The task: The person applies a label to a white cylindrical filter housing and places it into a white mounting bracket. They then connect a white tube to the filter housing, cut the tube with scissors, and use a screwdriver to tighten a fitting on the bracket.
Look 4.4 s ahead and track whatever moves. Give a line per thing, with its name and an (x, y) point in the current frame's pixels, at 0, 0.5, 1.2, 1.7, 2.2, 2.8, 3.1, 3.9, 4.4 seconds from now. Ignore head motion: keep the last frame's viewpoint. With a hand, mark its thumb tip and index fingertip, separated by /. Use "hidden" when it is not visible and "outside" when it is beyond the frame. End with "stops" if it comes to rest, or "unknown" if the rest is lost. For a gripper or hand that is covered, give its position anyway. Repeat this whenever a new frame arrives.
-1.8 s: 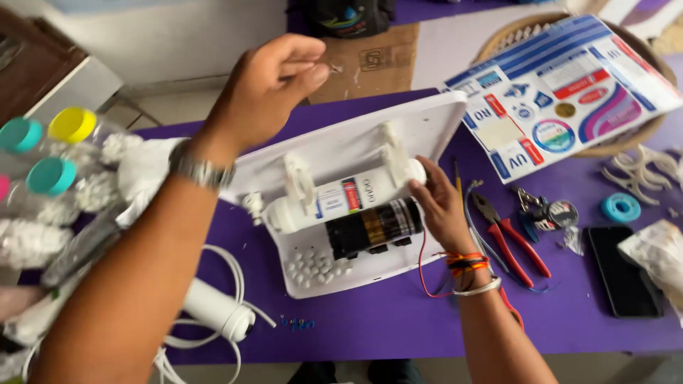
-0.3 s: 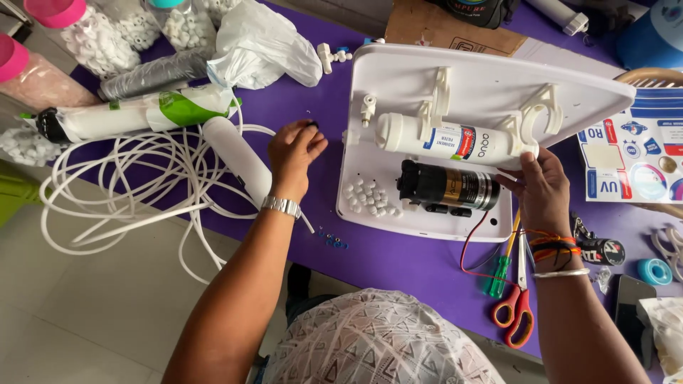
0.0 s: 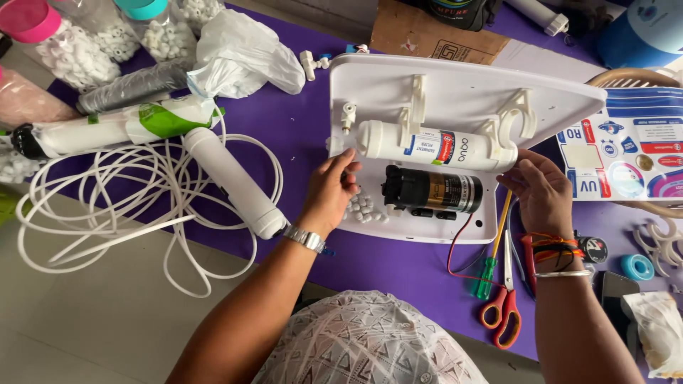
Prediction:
small black cap: hidden hidden hidden (448, 235) (509, 269) (567, 301) (570, 314) stops
small black cap: hidden hidden (544, 179) (436, 240) hidden hidden hidden (567, 329) (564, 333)
left hand: (348, 152)/(355, 156) (381, 139)/(382, 155) (380, 135)/(380, 158) (416, 194)/(417, 201) (363, 261)/(360, 260) (347, 213)/(356, 225) (346, 214)/(354, 224) (348, 243)/(354, 246) (345, 268)/(346, 264)
right hand: (527, 162)/(515, 152) (536, 157)/(520, 154) (559, 180)/(551, 168) (456, 216)/(432, 220) (462, 271)/(453, 269) (551, 295)/(558, 295) (557, 314)/(570, 309) (566, 318)/(585, 319) (492, 279)/(521, 270)

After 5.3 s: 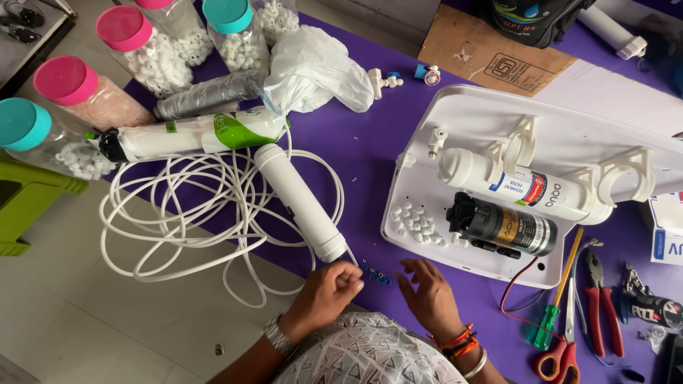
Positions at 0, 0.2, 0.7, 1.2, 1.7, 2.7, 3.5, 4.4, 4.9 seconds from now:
small white elbow fitting: hidden hidden (403, 215) (402, 217) (435, 163) (442, 159) (440, 158) (441, 168) (441, 168)
left hand: (361, 282)/(358, 279) (393, 237)/(387, 231) (401, 218)/(393, 212) (400, 221)/(390, 215) (427, 164)/(427, 157) (426, 161)/(428, 158) (431, 163)/(432, 161) (381, 253)/(382, 249) (376, 269)/(377, 265)
right hand: (398, 277)/(404, 261) (407, 280)/(411, 264) (451, 278)/(459, 263) (443, 260)/(441, 233) (466, 268)/(473, 254) (482, 199)/(507, 162) (472, 191)/(495, 146) (468, 337)/(478, 319) (433, 323)/(435, 306)

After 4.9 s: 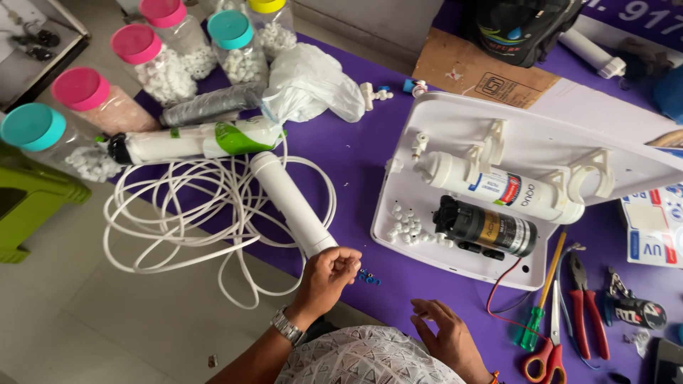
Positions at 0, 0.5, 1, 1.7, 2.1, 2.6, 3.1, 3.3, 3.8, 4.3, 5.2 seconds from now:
plain white filter cartridge: (293, 206) (293, 206) (294, 193) (262, 188) (213, 177) (138, 121) (210, 33) (212, 33) outside outside (353, 174)
coil of white tubing: (208, 211) (208, 211) (208, 211) (196, 186) (180, 171) (162, 140) (187, 110) (184, 100) (157, 87) (143, 76) (146, 100)
left hand: (358, 262)/(359, 259) (312, 308)/(311, 308) (338, 225)/(277, 201) (277, 223)/(278, 202) (221, 205)/(239, 188) (111, 129)/(172, 131) (215, 13)/(229, 46) (217, 25)/(217, 36) (183, 7)/outside outside (349, 218)/(329, 183)
right hand: (414, 319)/(416, 302) (334, 249)/(346, 219) (347, 244)/(345, 230) (356, 171)/(355, 171) (366, 149)/(369, 149) (405, 116)/(405, 118) (375, 31)/(382, 52) (366, 34)/(374, 55) (376, 30)/(369, 47) (402, 54)/(395, 65) (358, 3)/(354, 22)

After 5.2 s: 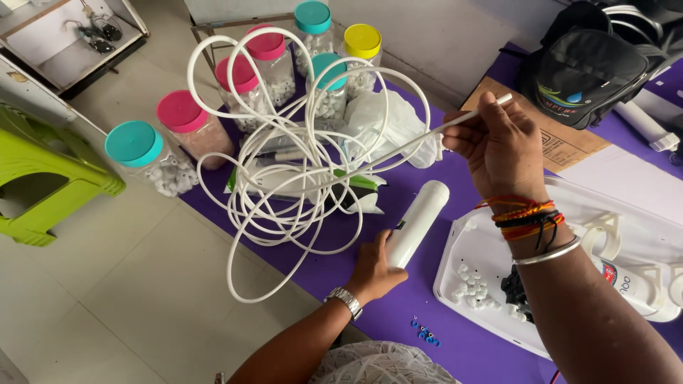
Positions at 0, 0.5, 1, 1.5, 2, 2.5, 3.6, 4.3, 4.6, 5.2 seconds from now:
plain white filter cartridge: (415, 227) (395, 223) stops
coil of white tubing: (299, 171) (300, 168) (292, 162) (296, 151) (319, 163) (316, 158) (328, 142) (355, 161) (354, 184) (355, 211)
left hand: (404, 271)/(386, 230) (274, 246)/(269, 230) (303, 231)/(309, 233) (273, 188)/(274, 185) (244, 191)/(244, 180) (270, 210)/(271, 192) (272, 209)/(288, 187) (275, 182)/(293, 180) (288, 155)/(300, 161) (374, 144)/(397, 149)
right hand: (494, 92)/(480, 105) (513, 151)/(499, 156) (431, 269)/(427, 259) (317, 250)/(318, 238) (490, 185)/(476, 180) (390, 259)/(376, 263) (349, 199)/(353, 170) (390, 200)/(381, 189) (417, 212)/(414, 203) (487, 214)/(474, 190)

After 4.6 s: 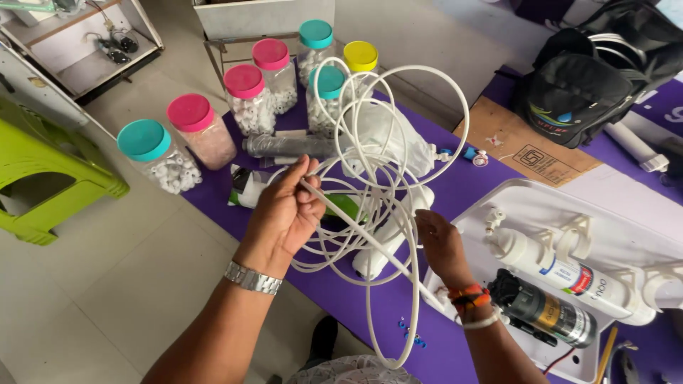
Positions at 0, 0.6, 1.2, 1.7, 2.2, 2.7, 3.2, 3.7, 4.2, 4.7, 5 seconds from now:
coil of white tubing: (363, 192) (366, 213) (378, 203) (382, 184) (384, 173) (384, 184) (372, 186) (353, 187) (349, 182) (350, 183) (347, 196)
left hand: (302, 161)/(313, 168) (387, 151)/(406, 158) (260, 362)/(306, 321) (365, 264)/(378, 224) (425, 284)/(430, 276) (427, 281)/(437, 271) (428, 288)/(435, 284) (417, 286)/(426, 281) (418, 280)/(430, 271) (425, 272)/(426, 271) (457, 336)/(446, 330)
right hand: (421, 222)/(418, 214) (488, 218)/(477, 196) (525, 152)/(505, 139) (453, 249)/(457, 232) (518, 337)/(545, 316) outside (465, 326)/(470, 301) (466, 273)/(464, 271) (456, 276)/(465, 262) (441, 267)/(458, 258) (450, 260)/(454, 256)

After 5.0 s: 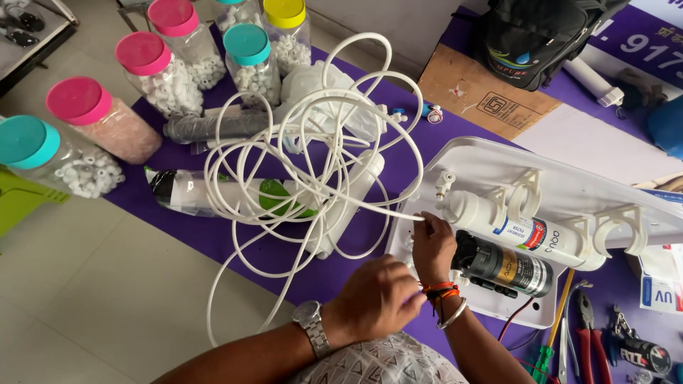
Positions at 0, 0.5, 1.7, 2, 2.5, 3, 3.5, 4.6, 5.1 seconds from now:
coil of white tubing: (304, 171) (309, 169) (335, 154) (336, 147) (334, 147) (331, 144) (328, 145) (327, 157) (325, 164)
left hand: (424, 298)/(413, 294) (408, 236)/(410, 229) (415, 206)/(417, 187) (417, 205)/(417, 184) (415, 205)/(417, 184) (416, 201)/(418, 183) (418, 200)/(415, 186) (429, 249)/(422, 212) (413, 208)/(415, 201)
right hand: (417, 219)/(422, 215) (423, 222)/(425, 216) (451, 216)/(453, 211) (449, 215)/(451, 207) (445, 205)/(441, 203) (446, 196)/(432, 204) (437, 197)/(432, 195) (439, 226)/(434, 222) (432, 224)/(431, 212)

